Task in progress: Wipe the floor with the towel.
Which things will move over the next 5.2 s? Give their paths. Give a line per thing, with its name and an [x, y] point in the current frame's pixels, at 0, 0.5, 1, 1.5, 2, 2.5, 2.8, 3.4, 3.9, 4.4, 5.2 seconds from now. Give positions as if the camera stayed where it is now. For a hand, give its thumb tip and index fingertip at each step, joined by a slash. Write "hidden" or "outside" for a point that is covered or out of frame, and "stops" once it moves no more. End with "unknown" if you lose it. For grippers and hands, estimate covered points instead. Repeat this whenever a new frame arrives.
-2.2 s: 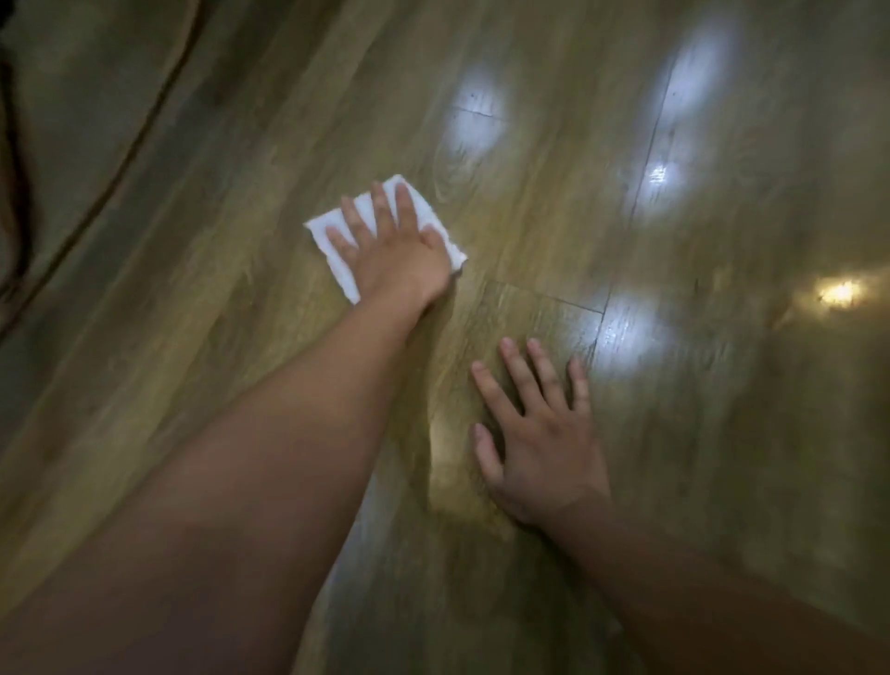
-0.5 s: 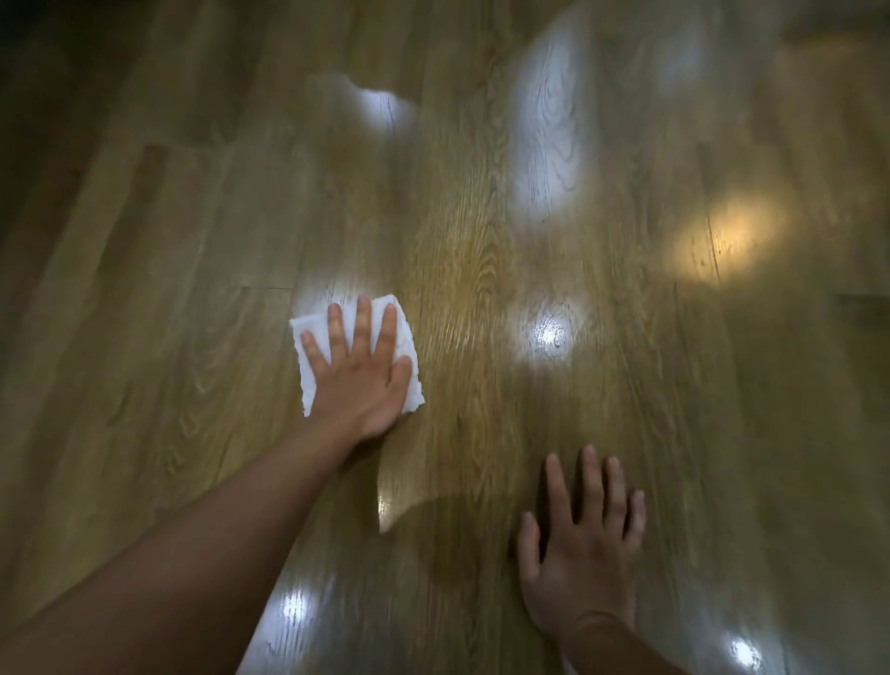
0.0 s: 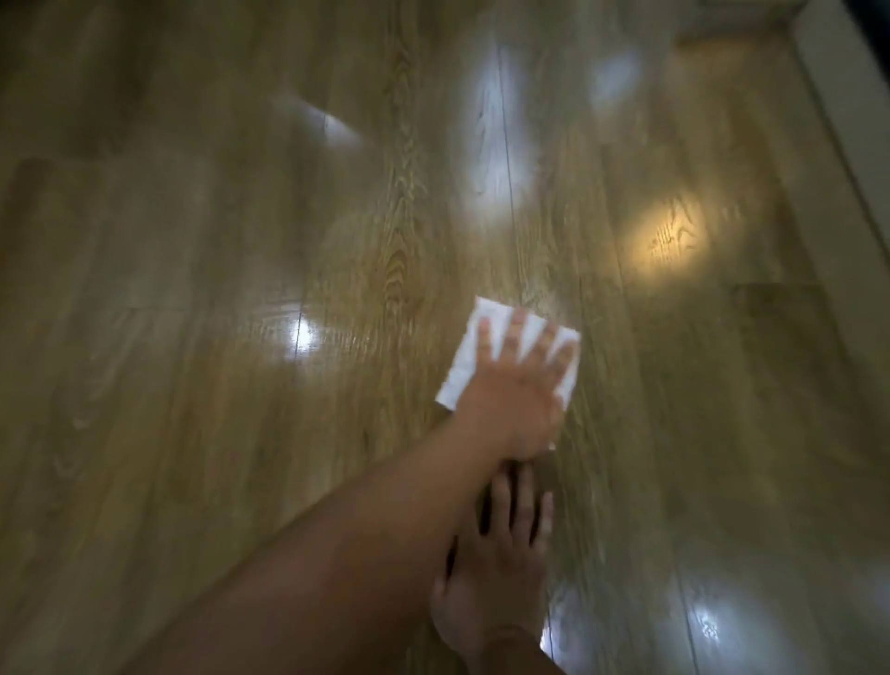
small white towel: [509, 367] [389, 317] [509, 345] [54, 398] [203, 401] [123, 531] outside outside outside outside outside
left hand: [560, 384]/[567, 328] [423, 320]/[424, 267] [556, 378]/[565, 317] [97, 383]/[56, 347] [237, 405]/[223, 353] [179, 518]/[141, 463] outside outside outside outside outside
right hand: [439, 538]/[463, 482] [441, 533]/[466, 471] [446, 530]/[473, 471] [437, 530]/[467, 467] [437, 528]/[474, 467] [440, 533]/[471, 470] [439, 527]/[468, 467] [440, 536]/[470, 473] outside outside outside

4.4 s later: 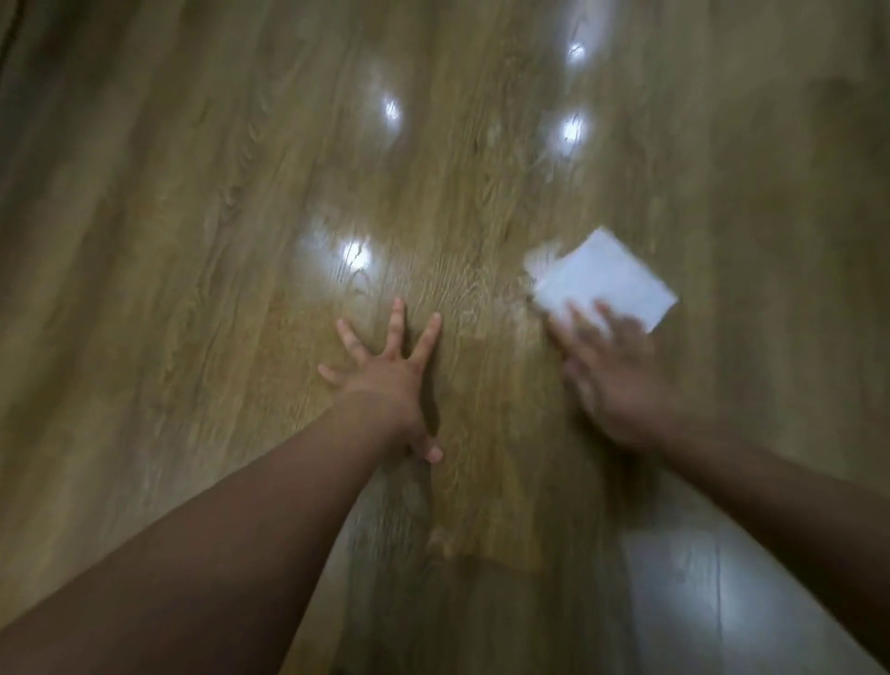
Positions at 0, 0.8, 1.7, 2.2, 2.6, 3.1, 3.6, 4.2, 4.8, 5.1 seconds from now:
small white towel: [604, 290] [528, 408] [644, 330] [685, 389] [577, 389] [519, 499] [468, 500] [431, 571] [364, 577] [434, 234]
left hand: [443, 452]/[434, 307] [440, 459]/[436, 313] [440, 460]/[440, 313] [480, 395]/[459, 334] [475, 411]/[455, 353] [470, 414]/[454, 358] [298, 472]/[221, 406] [301, 501]/[228, 406] stops
right hand: [570, 363]/[559, 312] [540, 440]/[507, 421] [630, 359]/[634, 326] [679, 376]/[693, 384] [576, 386]/[577, 374] [517, 504]/[516, 487] [469, 501]/[470, 486] [553, 317]/[541, 299] [363, 612]/[334, 604] [426, 253]/[431, 229]

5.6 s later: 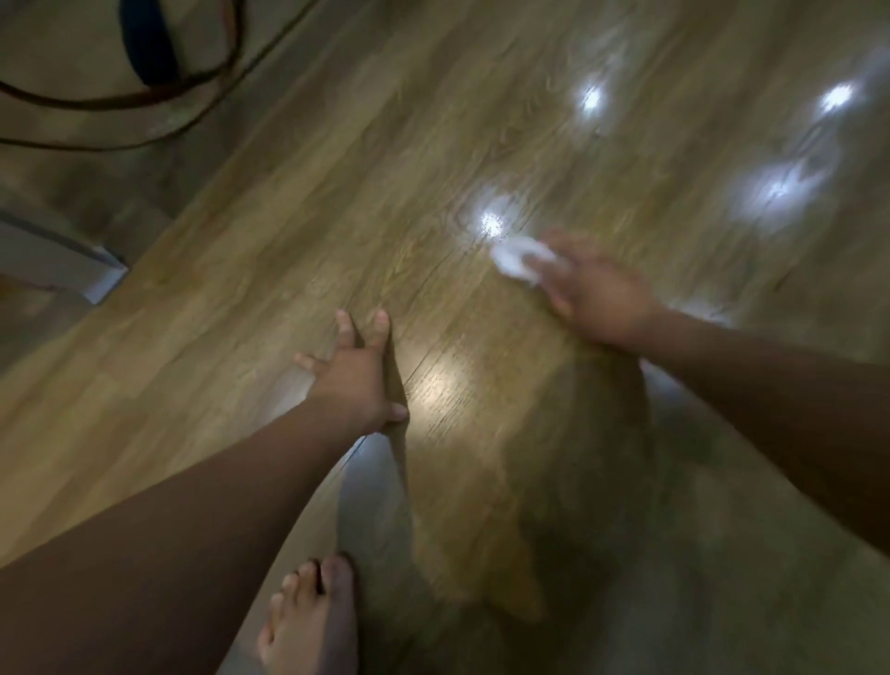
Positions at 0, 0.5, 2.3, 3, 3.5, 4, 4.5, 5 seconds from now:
small white towel: [524, 259] [483, 301] [766, 149] outside [444, 133] [873, 265] outside [845, 361]
left hand: [407, 418]/[383, 308] [399, 414]/[385, 305] [599, 326]/[554, 232] [627, 327]/[596, 266] [620, 324]/[596, 269] [640, 307]/[610, 239] [642, 304]/[610, 237] [625, 293]/[606, 251]
right hand: [541, 283]/[531, 250] [502, 322]/[463, 302] [766, 191]/[781, 159] [888, 115]/outside [487, 154]/[452, 137] [849, 330]/[850, 276] outside [870, 418]/[853, 364]

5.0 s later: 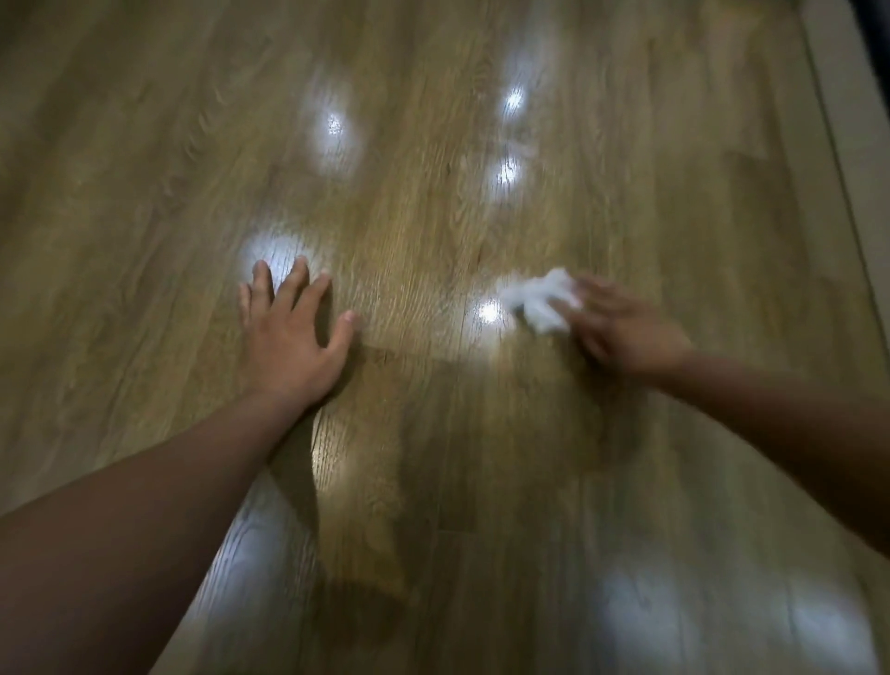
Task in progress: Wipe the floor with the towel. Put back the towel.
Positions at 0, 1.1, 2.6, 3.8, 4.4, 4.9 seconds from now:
small white towel: [544, 299] outside hidden hidden hidden hidden
left hand: [350, 311]/[325, 275] outside unknown
right hand: [574, 336]/[550, 299] outside unknown

